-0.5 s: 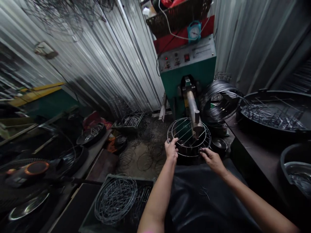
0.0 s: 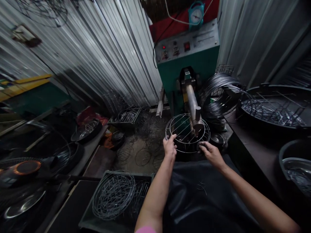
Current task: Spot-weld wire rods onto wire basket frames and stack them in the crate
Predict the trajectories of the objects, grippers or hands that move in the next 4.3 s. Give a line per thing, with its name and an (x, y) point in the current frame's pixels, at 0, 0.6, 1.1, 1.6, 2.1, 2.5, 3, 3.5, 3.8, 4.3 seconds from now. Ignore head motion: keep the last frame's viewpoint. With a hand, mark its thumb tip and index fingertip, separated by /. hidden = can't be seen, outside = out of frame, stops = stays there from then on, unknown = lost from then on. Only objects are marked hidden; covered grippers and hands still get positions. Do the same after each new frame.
right hand: (199, 145)/(198, 146) (198, 141)/(198, 142) (210, 144)/(207, 142) (228, 172)/(228, 170) (198, 144)/(197, 144) (198, 145)/(197, 146) (198, 143)/(197, 143) (198, 141)/(197, 142) (198, 141)/(196, 141) (218, 183)/(213, 182)

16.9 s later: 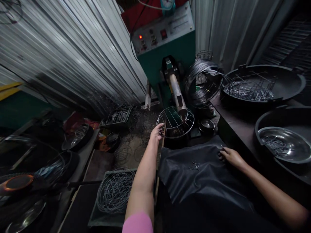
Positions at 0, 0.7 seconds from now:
right hand: (219, 150)/(221, 152) (189, 126)/(187, 125)

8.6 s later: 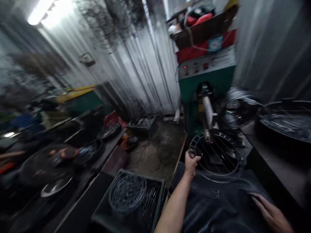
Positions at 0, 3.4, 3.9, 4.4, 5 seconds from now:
round wire basket frame: (215, 155) hidden hidden (204, 139) (205, 139)

